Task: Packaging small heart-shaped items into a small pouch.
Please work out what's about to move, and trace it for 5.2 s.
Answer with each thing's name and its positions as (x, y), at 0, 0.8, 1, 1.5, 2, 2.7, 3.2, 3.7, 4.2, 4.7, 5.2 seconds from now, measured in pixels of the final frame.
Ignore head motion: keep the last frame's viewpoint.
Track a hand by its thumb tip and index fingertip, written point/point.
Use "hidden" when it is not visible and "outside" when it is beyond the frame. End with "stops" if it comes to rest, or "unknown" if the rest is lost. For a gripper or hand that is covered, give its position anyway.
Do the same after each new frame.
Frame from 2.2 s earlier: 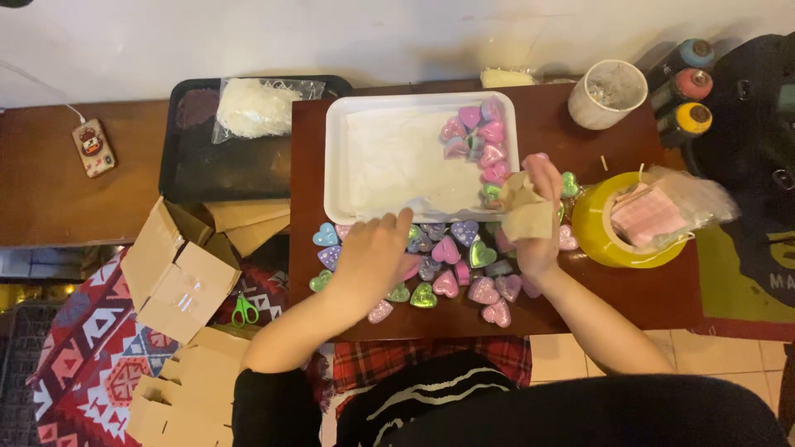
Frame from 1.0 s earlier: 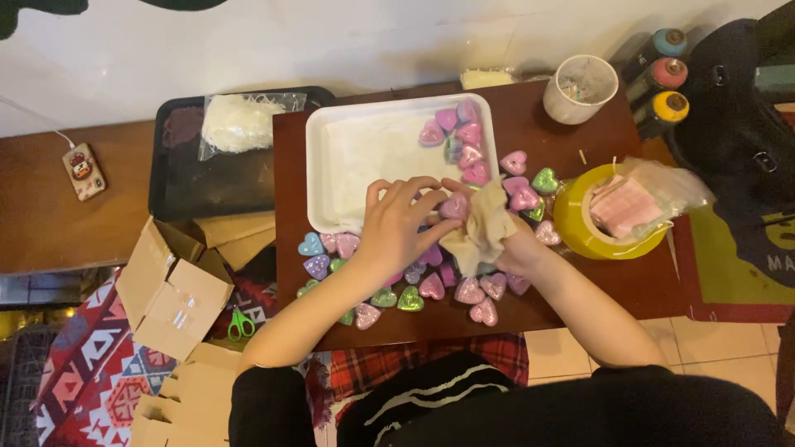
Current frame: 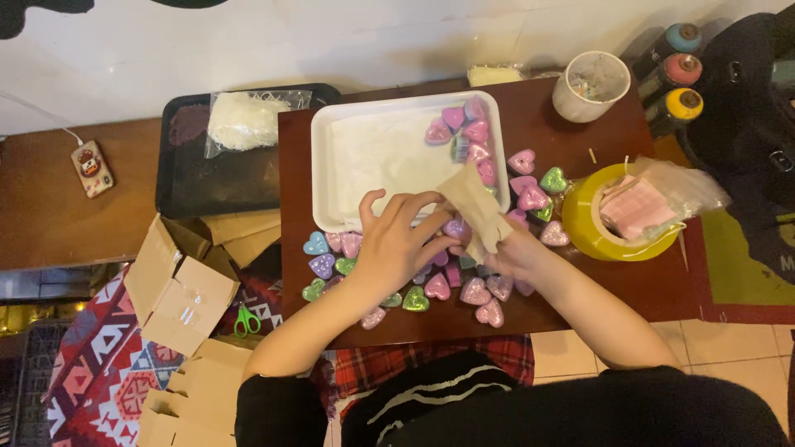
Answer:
beige paper towel: (477, 209) (475, 204) (476, 204) (483, 188) (511, 163) (493, 183) (485, 191) (523, 154) (520, 158) (518, 159) (500, 162)
pale pink heart: (456, 228) (407, 228) (346, 237) (355, 235) stops
shiny pink heart: (437, 132) (437, 132) (437, 132) (437, 132) (437, 132) (475, 191) (473, 200) (465, 217) (481, 234) (479, 228) (479, 228)
left hand: (449, 240)/(449, 211) (405, 249)/(397, 224) (346, 253)/(335, 235) (322, 259)/(318, 226) (435, 146)/(430, 106) (471, 213)/(481, 177) (463, 216)/(476, 183) (458, 230)/(470, 200) (478, 257)/(471, 215) (459, 156)/(464, 132) (470, 158)/(465, 123)
right hand: (481, 212)/(455, 204) (469, 216)/(462, 206) (470, 217)/(461, 201) (477, 206)/(469, 182) (519, 167)/(501, 160) (493, 183)/(473, 171) (491, 184)/(468, 189) (532, 152)/(524, 144) (529, 152)/(521, 143) (526, 154)/(516, 145) (500, 180)/(485, 164)

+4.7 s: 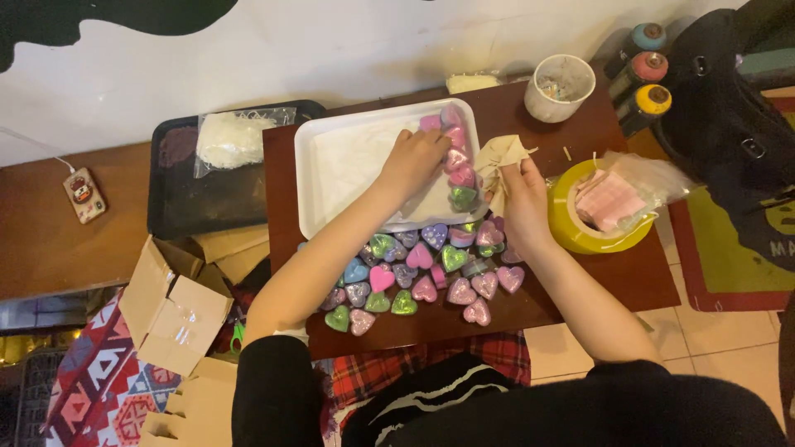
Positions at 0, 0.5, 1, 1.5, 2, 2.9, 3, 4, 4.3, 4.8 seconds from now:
beige paper towel: (498, 165) (481, 169) (471, 177) (462, 192) (485, 183) (493, 179) (491, 177) (495, 163) (489, 163) (467, 197)
green patterned heart: (445, 154) (450, 156) (438, 193) (443, 210) (417, 223) hidden hidden (415, 281) stops
shiny green heart: (462, 199) hidden hidden hidden hidden hidden hidden (455, 201) (420, 194) (450, 208)
left hand: (443, 165)/(446, 142) (449, 167)/(442, 134) (444, 210)/(439, 170) (452, 230)/(449, 188) (431, 244)/(425, 205) (418, 303)/(427, 266) (425, 278)/(428, 239) (441, 212)/(453, 183) (411, 207)/(424, 182) (442, 232)/(445, 197)
right hand: (505, 160)/(496, 152) (482, 186)/(467, 172) (474, 202)/(465, 192) (462, 209)/(456, 193) (476, 199)/(473, 191) (482, 192)/(480, 184) (491, 183)/(488, 177) (507, 168)/(499, 174) (500, 171)/(493, 175) (459, 228)/(456, 198)

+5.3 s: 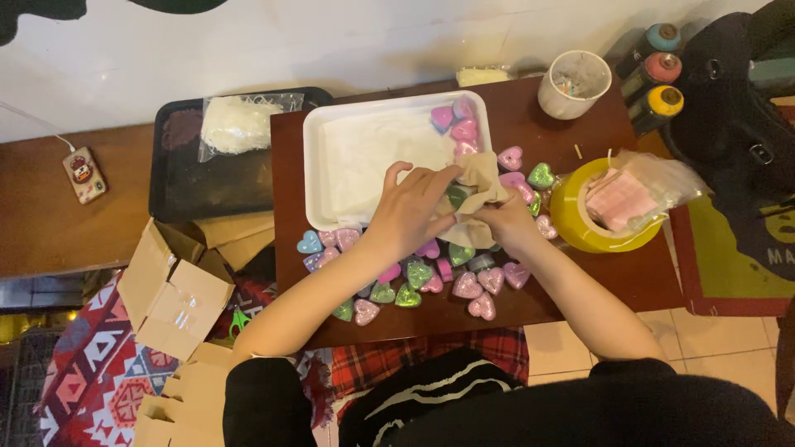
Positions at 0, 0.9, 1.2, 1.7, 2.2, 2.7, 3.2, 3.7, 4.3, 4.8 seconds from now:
beige paper towel: (477, 196) (478, 186) (509, 162) (500, 157) (448, 204) (437, 207) (435, 208) (442, 217) (450, 202) (510, 127)
shiny green heart: (455, 197) (376, 244) (375, 236) stops
pink heart with blue sides: (442, 118) (442, 118) (442, 118) (446, 112) (424, 214) (416, 214) (411, 216) (412, 209) (348, 179) (285, 197)
left hand: (453, 219)/(455, 169) (377, 263)/(377, 227) (396, 203)/(392, 176) (449, 125)/(450, 99) (424, 238)/(421, 196) (411, 230)/(412, 201) (412, 233)/(416, 206) (412, 228)/(413, 202) (361, 196)/(353, 167) (304, 196)/(277, 184)
right hand: (468, 212)/(463, 196) (475, 190)/(471, 183) (517, 164)/(505, 160) (512, 162)/(501, 160) (446, 237)/(437, 214) (433, 232)/(429, 206) (437, 234)/(431, 212) (433, 229)/(433, 205) (445, 217)/(441, 201) (508, 137)/(510, 118)

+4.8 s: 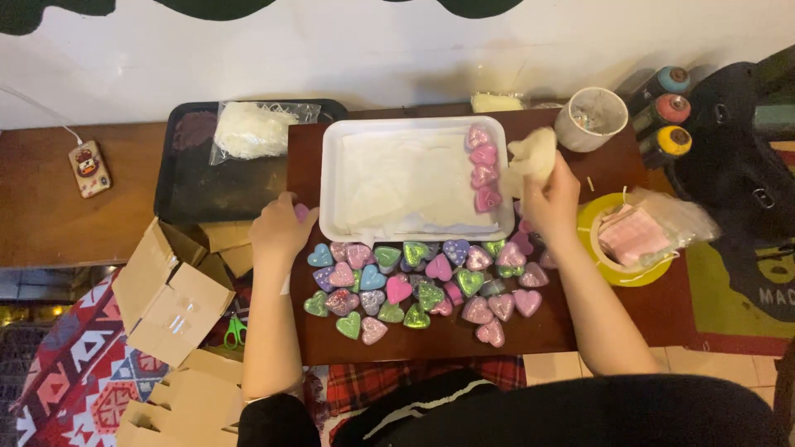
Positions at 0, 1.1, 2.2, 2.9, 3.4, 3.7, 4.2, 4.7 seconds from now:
beige paper towel: (530, 161) (470, 246) (454, 282) (469, 252) (510, 170) (499, 170) (492, 170) (484, 183)
pink heart with blue sides: (301, 212) (309, 234) stops
bright pink heart: (487, 199) (430, 239) (433, 265) (438, 267) (305, 195) (313, 205) hidden hidden
glossy pink heart: (483, 176) (483, 176) (483, 176) (483, 176) (483, 176) (480, 175) (473, 174) (474, 195)
left hand: (318, 212)/(291, 198) (432, 259)/(424, 226) (440, 285)/(438, 248) (438, 287)/(435, 242) (309, 205)/(294, 169) (327, 207)/(315, 177) (330, 185)/(317, 174) (327, 180)/(304, 163)
right hand: (527, 171)/(531, 153) (440, 261)/(443, 219) (450, 267)/(439, 263) (455, 254)/(450, 243) (486, 185)/(495, 171) (475, 185)/(496, 177) (479, 198)/(499, 173) (477, 201)/(476, 180)

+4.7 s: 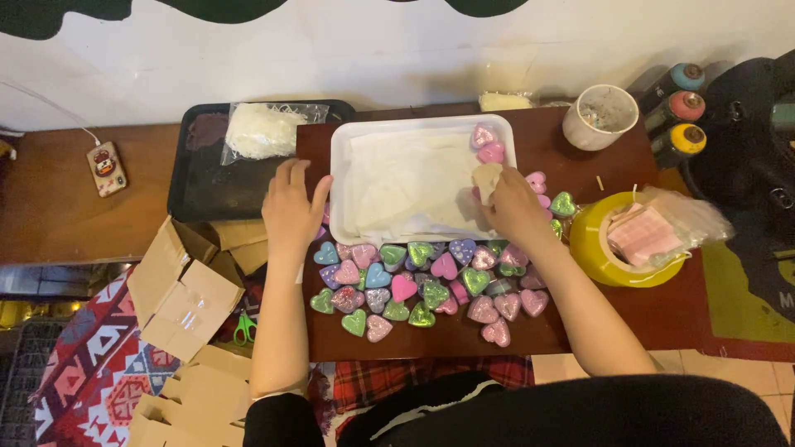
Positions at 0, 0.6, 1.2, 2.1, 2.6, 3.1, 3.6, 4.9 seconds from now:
beige paper towel: (487, 181) (478, 237) (464, 252) (455, 248) (458, 261) (504, 164) (493, 155) (452, 249)
glossy pink heart: (477, 194) (437, 241) (440, 249) (423, 237) (436, 267) (306, 186) (318, 192) (320, 197)
bright pink heart: (491, 153) (491, 153) (491, 153) (491, 153) (491, 153) (491, 153) (475, 154) (435, 239)
left hand: (329, 180)/(307, 163) (436, 259)/(446, 229) (443, 275)/(443, 233) (429, 263)/(415, 206) (436, 280)/(429, 213) (318, 198)/(274, 158) (329, 195)/(307, 170) (432, 261)/(434, 224)
right hand: (480, 199)/(478, 178) (442, 253)/(433, 237) (473, 247)/(447, 247) (454, 255)/(445, 232) (455, 272)/(430, 247) (498, 177)/(509, 144) (487, 170)/(492, 138) (450, 263)/(443, 243)

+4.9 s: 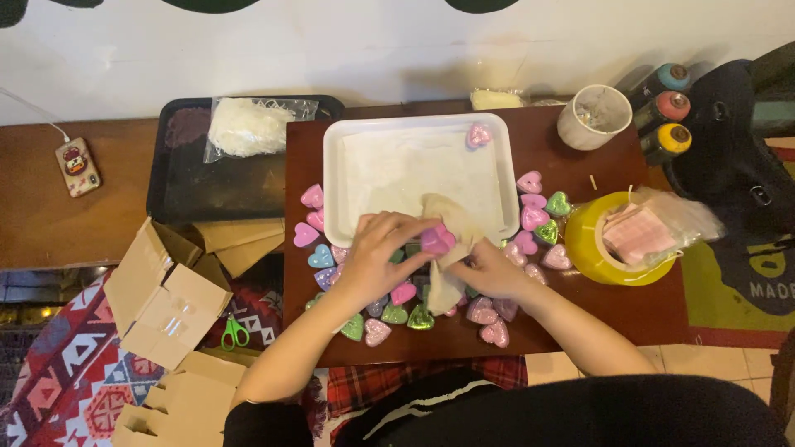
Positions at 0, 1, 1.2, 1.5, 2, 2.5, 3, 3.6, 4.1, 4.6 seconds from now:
beige paper towel: (450, 248) (464, 245) (461, 243) (481, 223) (542, 175) (527, 172) (505, 200) (611, 158) (561, 159) (521, 175)
white paper-lined tray: (420, 180) (420, 180) (420, 180) (420, 180) (420, 180) (420, 180) (420, 180) (420, 180) (420, 180) (435, 168)
bright pink heart: (436, 240) (293, 269) (297, 283) (308, 278) (308, 278) (308, 278) (308, 278) (308, 278) hidden hidden
metallic pink heart: (478, 137) (478, 137) (478, 137) (478, 137) (478, 137) (503, 141) (507, 171) (547, 235) hidden hidden
left hand: (435, 262)/(437, 225) (309, 284)/(290, 258) (306, 300)/(288, 274) (313, 293)/(291, 257) (456, 161)/(460, 122) (508, 156)/(500, 106) (510, 192)/(512, 147) (549, 249)/(569, 195) (420, 192)/(413, 167) (382, 204)/(371, 176)
right hand: (448, 263)/(440, 243) (457, 233)/(451, 220) (452, 235)/(447, 219) (473, 211)/(465, 203) (531, 166)/(527, 155) (525, 162)/(515, 157) (518, 170)/(500, 162) (639, 151)/(618, 145) (546, 150)/(550, 160) (515, 184)/(528, 173)

